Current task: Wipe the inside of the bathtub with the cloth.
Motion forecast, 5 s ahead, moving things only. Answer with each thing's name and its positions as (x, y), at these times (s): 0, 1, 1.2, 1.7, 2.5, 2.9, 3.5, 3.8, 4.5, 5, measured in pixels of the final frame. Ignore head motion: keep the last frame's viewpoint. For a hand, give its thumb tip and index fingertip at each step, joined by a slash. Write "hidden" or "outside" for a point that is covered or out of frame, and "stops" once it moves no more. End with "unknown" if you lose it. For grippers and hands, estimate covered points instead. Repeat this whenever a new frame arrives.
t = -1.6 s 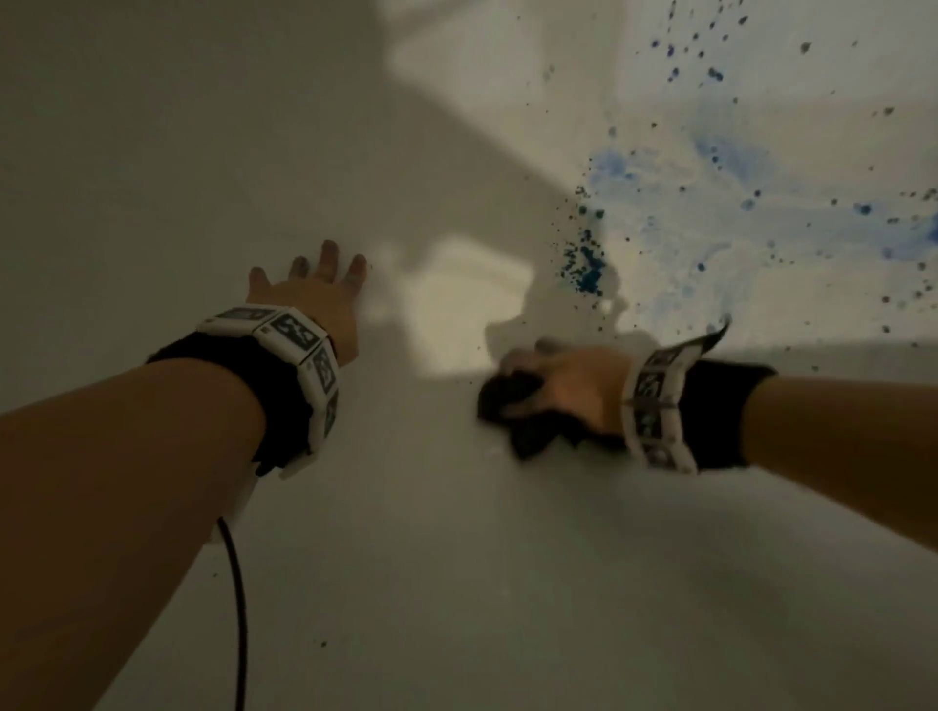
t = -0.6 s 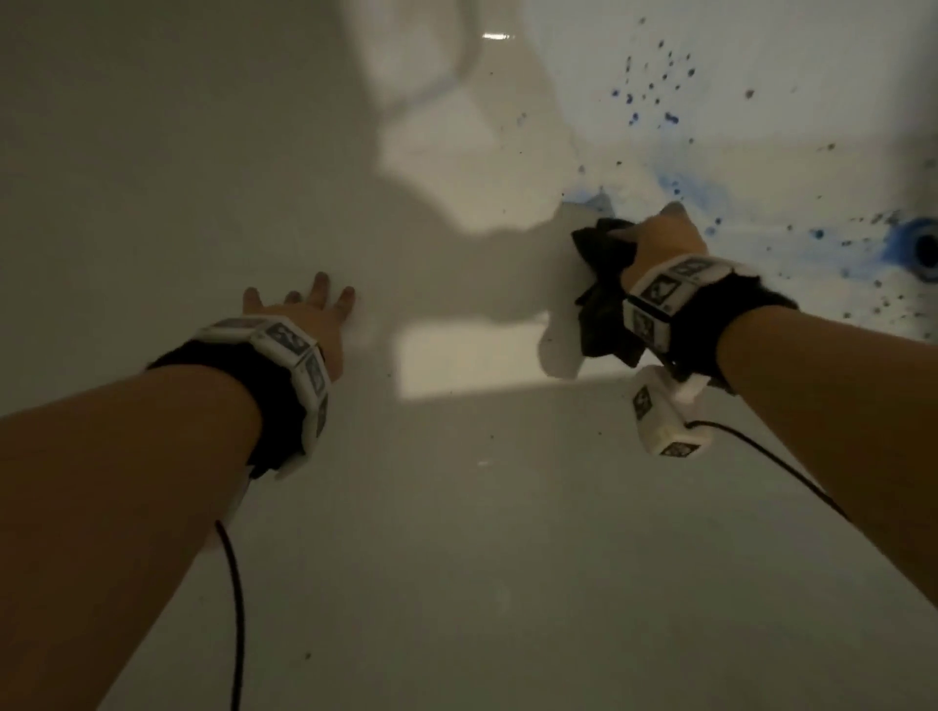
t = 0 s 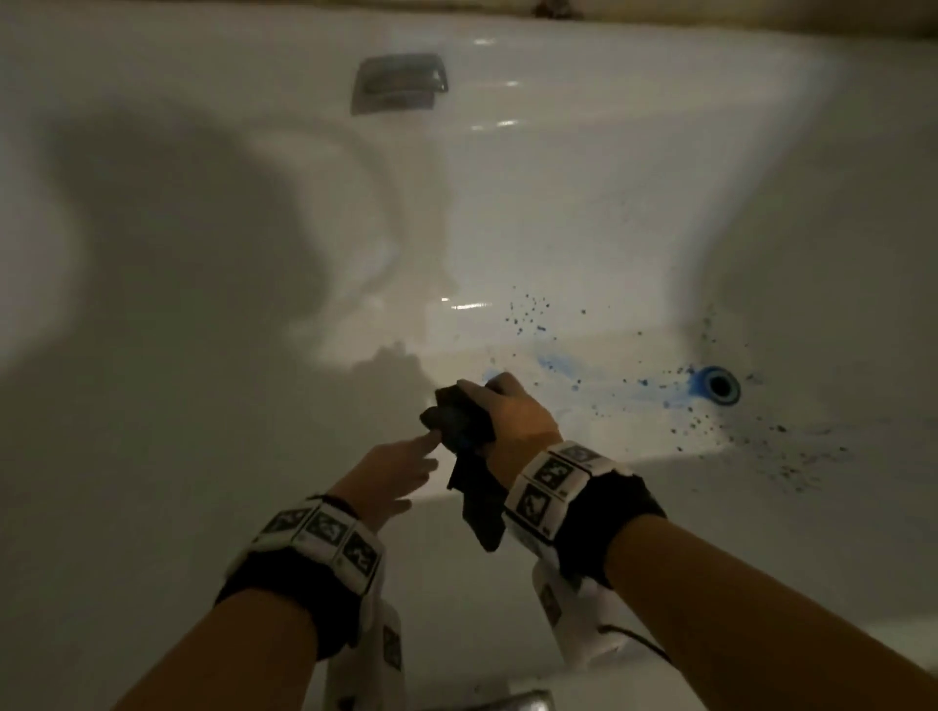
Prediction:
dark cleaning cloth: (469, 447) (629, 314) (711, 231) (645, 211) (568, 188) (682, 160) (578, 89) (563, 232) (552, 203) (543, 136)
left hand: (444, 433)/(448, 449) (567, 281)/(549, 262) (575, 153)/(602, 91) unknown
right hand: (467, 437)/(456, 377) (636, 308)/(638, 284) (712, 240)/(728, 222) unknown

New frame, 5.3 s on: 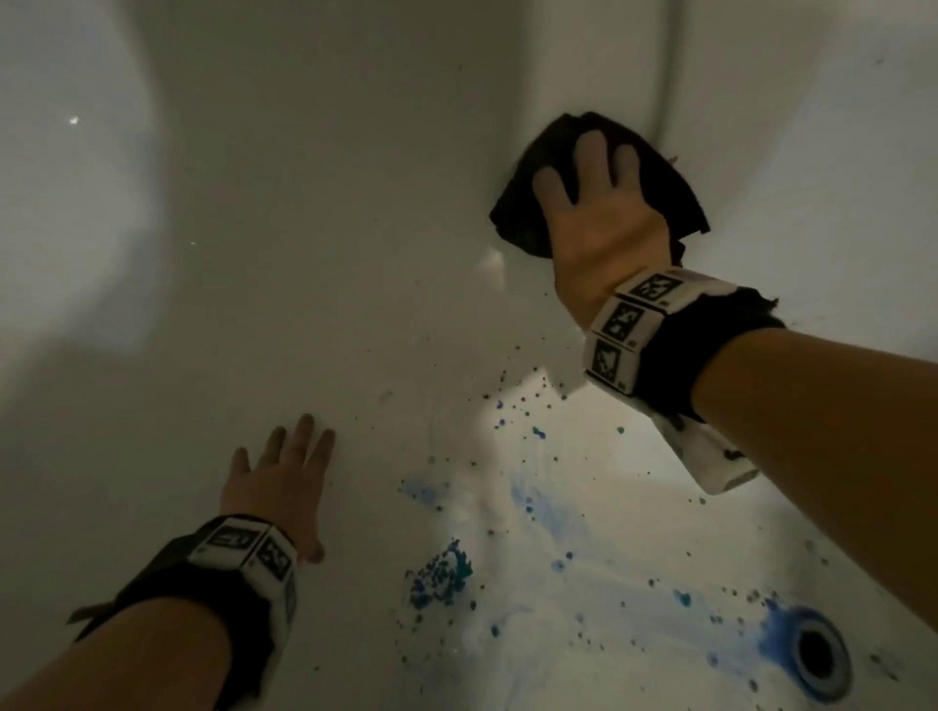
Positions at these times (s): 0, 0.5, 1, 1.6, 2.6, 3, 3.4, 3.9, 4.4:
dark cleaning cloth: (594, 183) (493, 361) (426, 170) (399, 475) (397, 505) (455, 400) (508, 373) (483, 406) (412, 348)
left hand: (324, 552)/(326, 424) (317, 549)/(324, 420) (309, 546)/(323, 423) (304, 534)/(324, 422) (308, 550)/(323, 421) (312, 558)/(326, 424) stops
right hand: (568, 254)/(543, 160) (472, 412)/(451, 352) (442, 236)/(417, 157) (409, 498)/(376, 483) (414, 504)/(392, 492) (472, 447)/(448, 391) (535, 399)/(511, 369) (485, 421)/(484, 388) (424, 365)/(410, 338)

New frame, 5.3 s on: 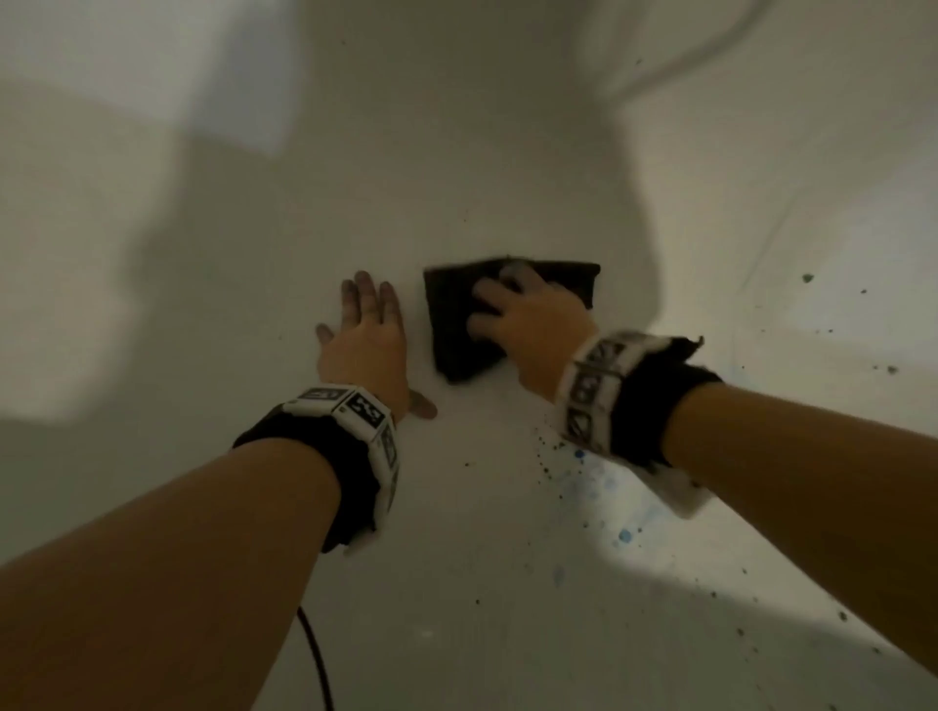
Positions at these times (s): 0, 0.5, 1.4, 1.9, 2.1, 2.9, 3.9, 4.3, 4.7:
dark cleaning cloth: (495, 308) (525, 259) (441, 617) (612, 405) (543, 474) (662, 428) (569, 605) (659, 431) (340, 591)
left hand: (434, 411)/(381, 281) (435, 417)/(380, 282) (436, 416)/(382, 277) (426, 417)/(386, 281) (370, 479)/(393, 348) (418, 485)/(433, 393) (443, 501)/(441, 369) (440, 487)/(444, 366) (269, 423)/(294, 338)
right hand: (507, 348)/(454, 312) (561, 268)/(539, 226) (412, 670)/(402, 621) (605, 429)/(590, 363) (515, 488)/(523, 451) (650, 464)/(636, 392) (550, 670)/(527, 609) (647, 457)/(653, 381) (311, 605)/(329, 545)

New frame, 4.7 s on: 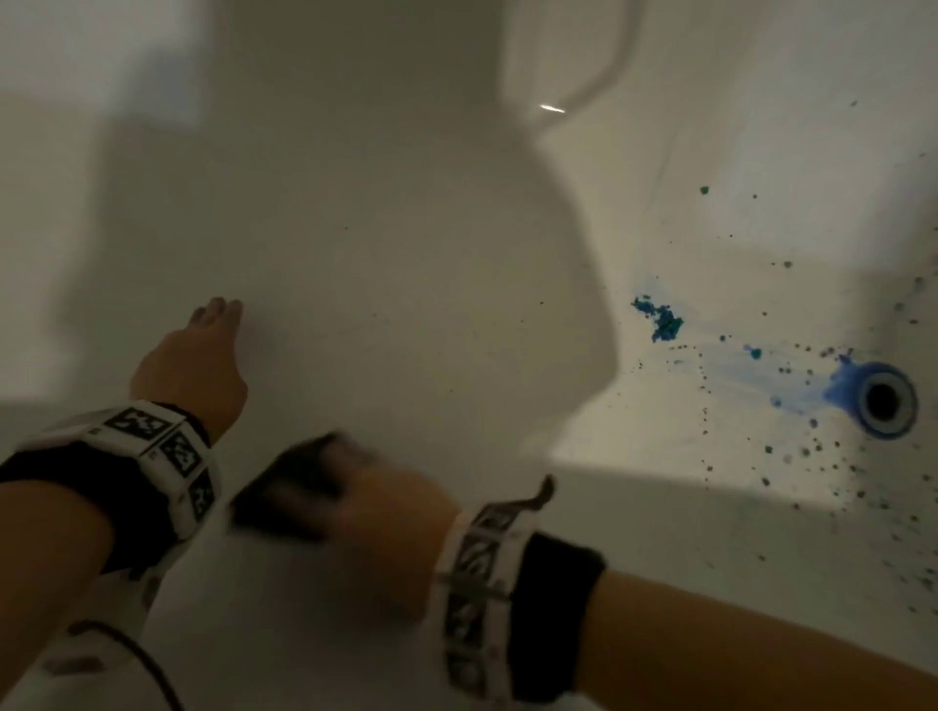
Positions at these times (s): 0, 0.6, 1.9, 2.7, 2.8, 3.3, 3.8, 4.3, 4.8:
dark cleaning cloth: (296, 491) (567, 291) (341, 226) (627, 246) (656, 255) outside hidden hidden outside
left hand: (217, 370)/(232, 292) (205, 376)/(212, 303) (268, 418)/(249, 302) (266, 430)/(241, 300) (266, 427)/(237, 301) (513, 566)/(510, 432) outside outside (793, 605)/(749, 547)
right hand: (266, 497)/(284, 460) (557, 321)/(549, 264) (345, 233)/(312, 176) (599, 268)/(638, 203) (638, 259)/(686, 189) outside unknown

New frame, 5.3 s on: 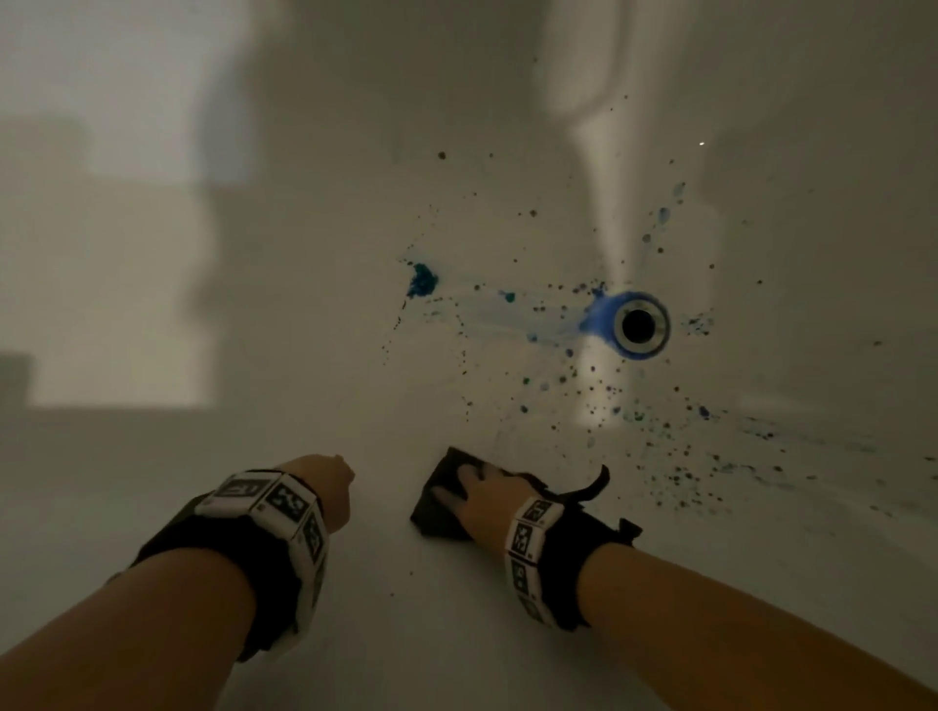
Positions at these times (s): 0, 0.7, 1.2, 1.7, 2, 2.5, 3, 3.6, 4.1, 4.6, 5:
dark cleaning cloth: (454, 495) (355, 476) (554, 296) (342, 274) (493, 229) (541, 140) outside (441, 187) (441, 253) (375, 12) (463, 254)
left hand: (337, 490)/(353, 453) (272, 352)/(301, 318) (289, 303)/(300, 248) (322, 309)/(309, 235) (320, 324)/(305, 239) (376, 318)/(346, 214) (381, 307)/(328, 201) (378, 306)/(343, 200) (375, 310)/(346, 206) stops
right hand: (449, 513)/(447, 478) (337, 505)/(325, 481) (529, 287)/(541, 268) (324, 282)/(329, 259) (480, 227)/(487, 211) (549, 128)/(549, 103) outside (471, 212)/(453, 185) (468, 287)/(446, 269) (369, 29)/(360, 5) (518, 289)/(476, 270)

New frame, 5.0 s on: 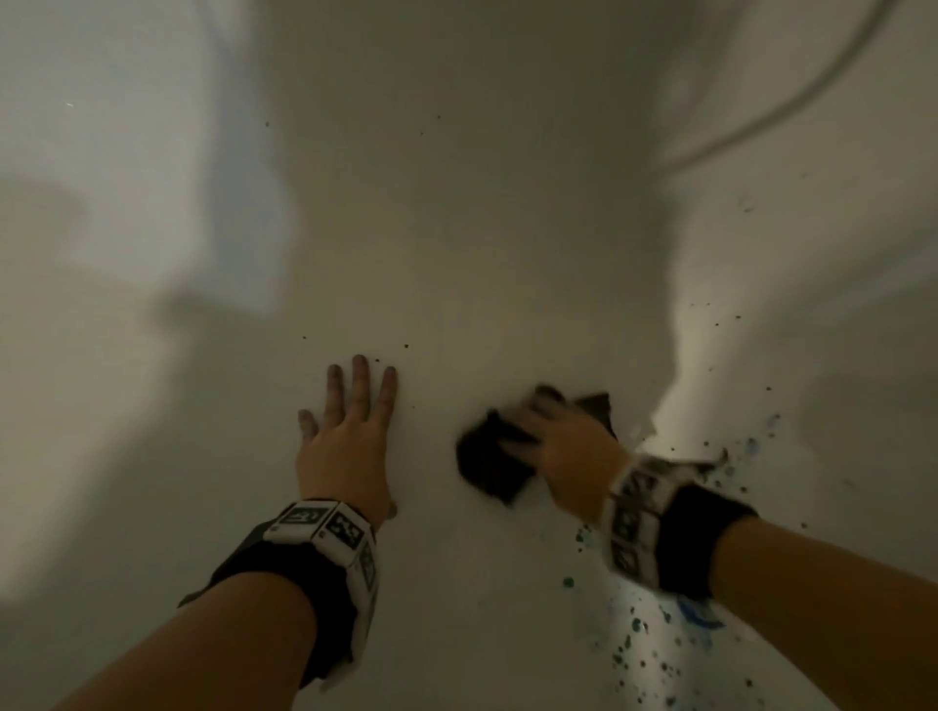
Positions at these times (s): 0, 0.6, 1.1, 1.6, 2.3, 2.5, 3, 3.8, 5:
dark cleaning cloth: (516, 444) outside (637, 397) (825, 332) (838, 354) (703, 380) (743, 372) (679, 597) (462, 665)
left hand: (391, 506)/(387, 365) (476, 499)/(503, 377) (468, 488)/(506, 385) (475, 500)/(507, 382) (476, 506)/(510, 386) (478, 502)/(511, 385) (478, 505)/(514, 385) (482, 512)/(510, 391) (469, 557)/(497, 444)
right hand: (580, 512)/(529, 470) outside (615, 385)/(619, 365) (815, 375)/(833, 308) (823, 378)/(863, 334) (674, 405)/(675, 349) (745, 400)/(755, 360) (692, 658)/(674, 601) (423, 704)/(421, 656)

